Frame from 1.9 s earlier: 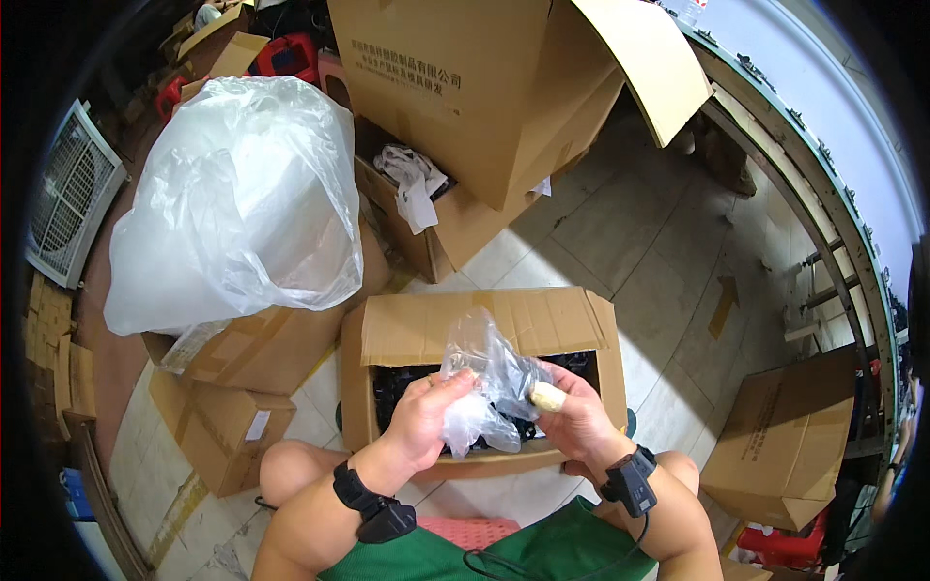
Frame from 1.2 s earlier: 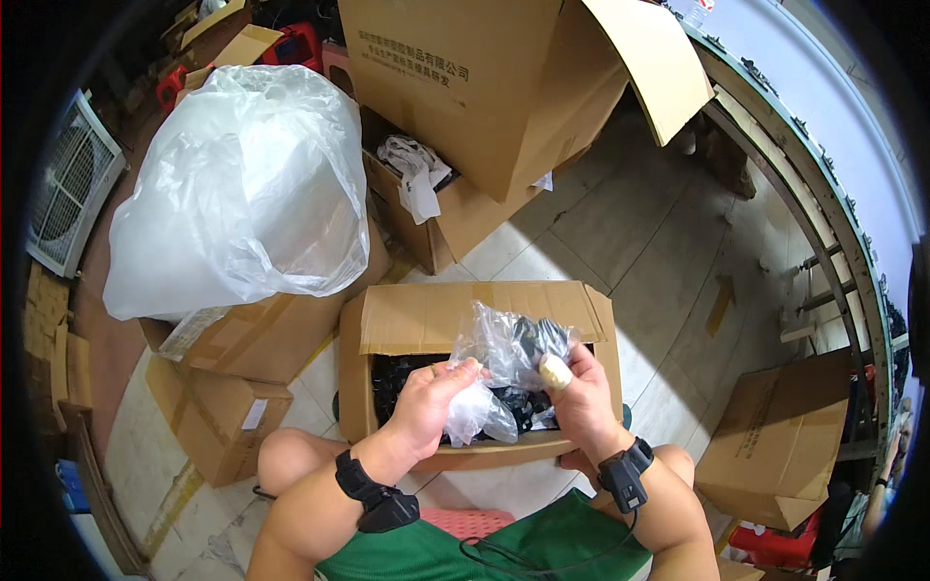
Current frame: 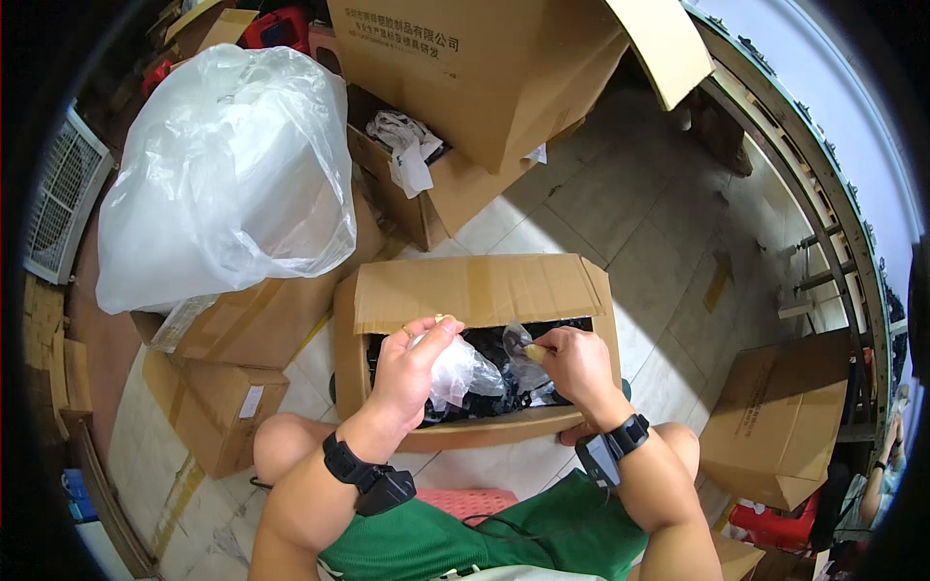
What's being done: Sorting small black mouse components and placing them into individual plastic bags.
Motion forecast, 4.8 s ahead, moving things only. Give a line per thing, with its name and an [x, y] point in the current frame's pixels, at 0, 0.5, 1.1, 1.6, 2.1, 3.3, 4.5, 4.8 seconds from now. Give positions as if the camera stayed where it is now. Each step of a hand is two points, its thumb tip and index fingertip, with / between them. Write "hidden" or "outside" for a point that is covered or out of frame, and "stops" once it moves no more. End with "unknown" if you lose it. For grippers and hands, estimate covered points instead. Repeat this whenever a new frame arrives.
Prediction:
bunch of crumpled clear plastic bags: [459, 372] [459, 372] [471, 377] [461, 351] [480, 358] [418, 333] [468, 370] [452, 358]
small black mouse component: hidden hidden hidden hidden hidden hidden [511, 363] [507, 307]
left hand: [450, 321]/[458, 326] [451, 322]/[461, 325] [466, 330]/[474, 336] [448, 346]/[460, 320] [436, 319]/[439, 301] [420, 329]/[425, 321] [489, 374]/[482, 352] [469, 348]/[467, 338]
right hand: [542, 352]/[543, 347] [549, 350]/[549, 344] [546, 334]/[530, 340] [460, 381]/[472, 337] [498, 368]/[492, 337] [532, 398]/[539, 387] [497, 382]/[500, 342] [541, 335]/[532, 323]

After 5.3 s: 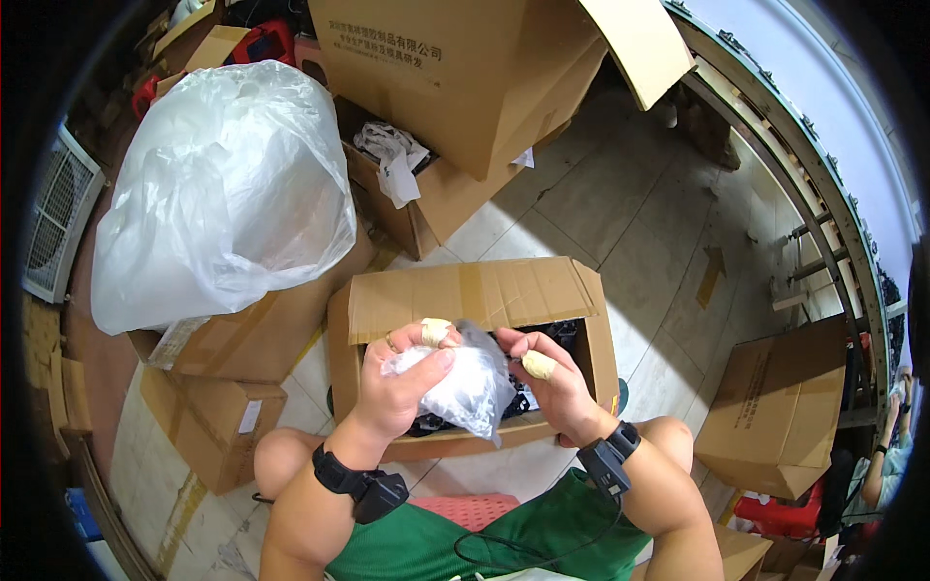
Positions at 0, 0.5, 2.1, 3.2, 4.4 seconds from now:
bunch of crumpled clear plastic bags: [453, 386] [416, 410] [427, 344] [442, 360] [452, 413]
small clear plastic bag: [487, 353] [485, 368] [528, 337] [530, 335] hidden
left hand: [447, 358]/[451, 342] [400, 376]/[415, 361] [409, 311]/[407, 306] [435, 325]/[437, 324] [476, 363]/[449, 327]
right hand: [527, 357]/[514, 349] [521, 348]/[470, 358] [537, 356]/[536, 350] [532, 353]/[534, 342] [468, 425]/[452, 402]

